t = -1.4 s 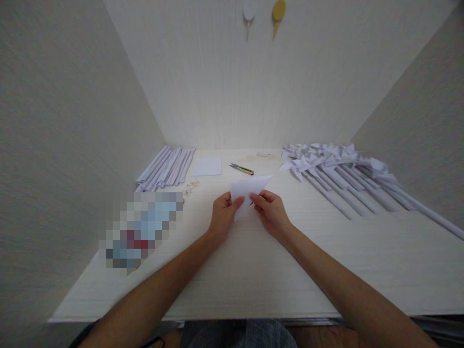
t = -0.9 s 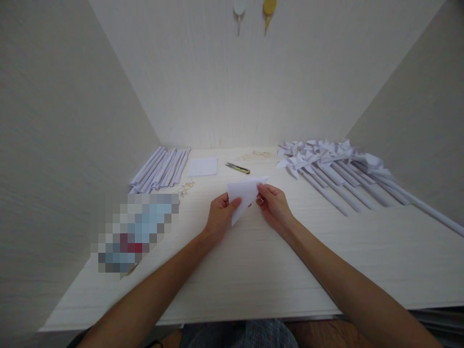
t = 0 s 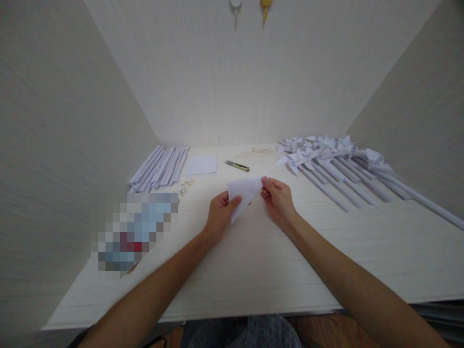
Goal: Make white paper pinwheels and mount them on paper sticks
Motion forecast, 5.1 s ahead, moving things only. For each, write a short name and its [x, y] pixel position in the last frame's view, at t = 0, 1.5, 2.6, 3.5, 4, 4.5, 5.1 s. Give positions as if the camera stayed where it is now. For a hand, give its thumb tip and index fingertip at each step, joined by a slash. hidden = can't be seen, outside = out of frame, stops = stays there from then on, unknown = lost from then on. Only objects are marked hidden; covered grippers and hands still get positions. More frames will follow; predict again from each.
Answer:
right hand: [262, 177]/[265, 189] [255, 181]/[260, 195] [269, 174]/[267, 190] [251, 185]/[253, 194] [251, 185]/[253, 193] [249, 185]/[257, 197] [244, 191]/[251, 205]

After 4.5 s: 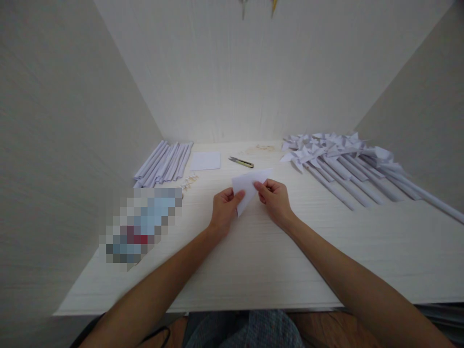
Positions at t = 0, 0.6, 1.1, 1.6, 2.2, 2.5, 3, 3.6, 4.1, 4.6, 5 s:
white square paper sheet: [246, 186] [247, 184] [246, 181] [244, 181] [241, 178] [240, 177] [239, 177] [242, 179] [253, 187] [255, 181] [254, 181]
left hand: [247, 190]/[247, 191] [247, 189]/[247, 197] [242, 189]/[243, 203] [240, 187]/[239, 202] [237, 185]/[236, 203] [235, 184]/[233, 203] [234, 184]/[231, 202] [238, 186]/[234, 203] [251, 194]/[248, 207] [234, 182]/[233, 192] [239, 183]/[235, 191]
right hand: [254, 182]/[261, 193] [248, 187]/[255, 201] [244, 190]/[251, 205] [240, 194]/[247, 210] [238, 196]/[243, 215] [236, 199]/[244, 216] [234, 204]/[238, 213] [235, 202]/[241, 213] [255, 183]/[259, 197] [254, 183]/[266, 200] [252, 183]/[259, 203]

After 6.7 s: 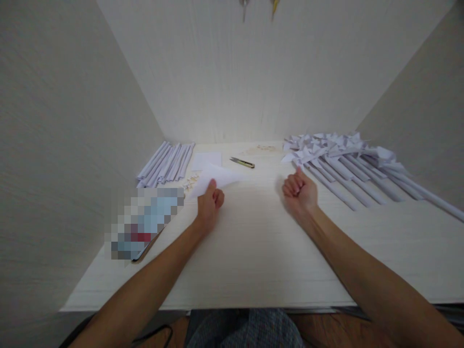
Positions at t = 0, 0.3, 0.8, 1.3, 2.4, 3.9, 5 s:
white square paper sheet: [214, 177] [236, 181] [272, 173] [240, 183] [249, 186] [241, 186] [244, 186]
left hand: [221, 177]/[218, 202] [237, 182]/[231, 206] [228, 179]/[226, 203] unknown
right hand: [288, 170]/[294, 192] [254, 185]/[263, 206] [273, 176]/[280, 198] [267, 178]/[275, 200] [254, 187]/[257, 193] [251, 203]/[236, 197] [253, 192]/[248, 195]

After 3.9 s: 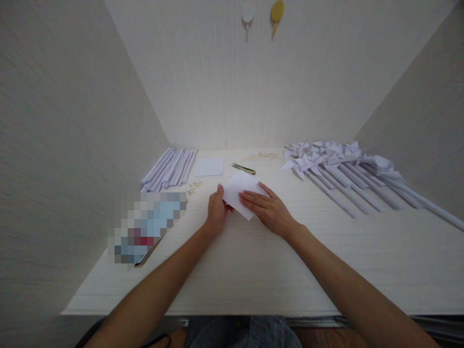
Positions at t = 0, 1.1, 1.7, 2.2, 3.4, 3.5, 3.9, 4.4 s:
left hand: [222, 181]/[230, 194] [240, 190]/[243, 191] [252, 200]/[252, 194] [243, 190]/[243, 189] [238, 186]/[256, 195] [236, 185]/[255, 194] [239, 190]/[237, 190] [232, 185]/[229, 184]
right hand: [251, 208]/[237, 202] [253, 197]/[248, 200] [257, 191]/[253, 190] [247, 198]/[248, 199] [247, 203]/[249, 196] [248, 202]/[249, 198] [247, 201]/[249, 204] [251, 199]/[256, 205]

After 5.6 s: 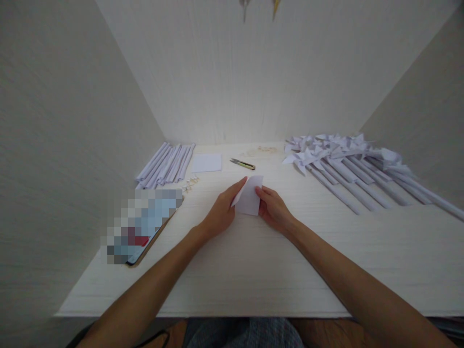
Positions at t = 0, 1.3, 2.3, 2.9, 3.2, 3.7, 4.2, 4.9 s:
white square paper sheet: [249, 197] [259, 202] [260, 207] [260, 205] [257, 202] [256, 203] [247, 209] [242, 201]
left hand: [237, 202]/[249, 181] [252, 212]/[257, 185] [241, 210]/[261, 191] [261, 217]/[255, 186] [263, 215]/[256, 191] [259, 216]/[261, 198] [243, 208]/[250, 193] [239, 204]/[242, 189]
right hand: [252, 186]/[249, 190] [259, 182]/[252, 184] [261, 179]/[254, 182] [265, 178]/[253, 182] [267, 183]/[254, 183] [263, 186]/[252, 184] [251, 220]/[238, 208] [249, 219]/[240, 212]

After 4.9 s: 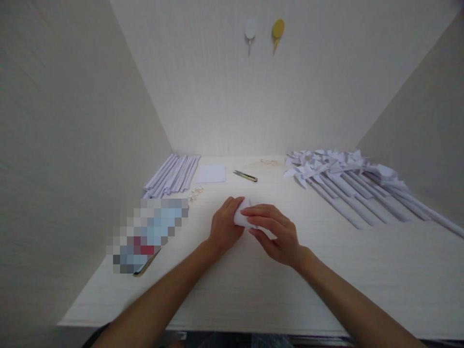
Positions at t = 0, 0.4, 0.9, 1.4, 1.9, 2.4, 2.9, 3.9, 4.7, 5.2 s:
white square paper sheet: [244, 213] [244, 213] [259, 222] [260, 222] [260, 222] [260, 224] [259, 228] [257, 218] stops
left hand: [241, 215]/[244, 201] [244, 217]/[249, 203] [269, 242]/[264, 246] [270, 231]/[263, 248] [270, 237]/[263, 253] [270, 239]/[264, 257] [267, 247]/[272, 251] [265, 225]/[262, 233] [263, 227]/[261, 237] [264, 228]/[262, 240]
right hand: [252, 230]/[243, 223] [254, 224]/[249, 217] [260, 202]/[260, 199] [260, 203]/[261, 198] [261, 202]/[264, 203] [260, 201]/[264, 203] [260, 201]/[264, 203] [263, 203]/[264, 204] stops

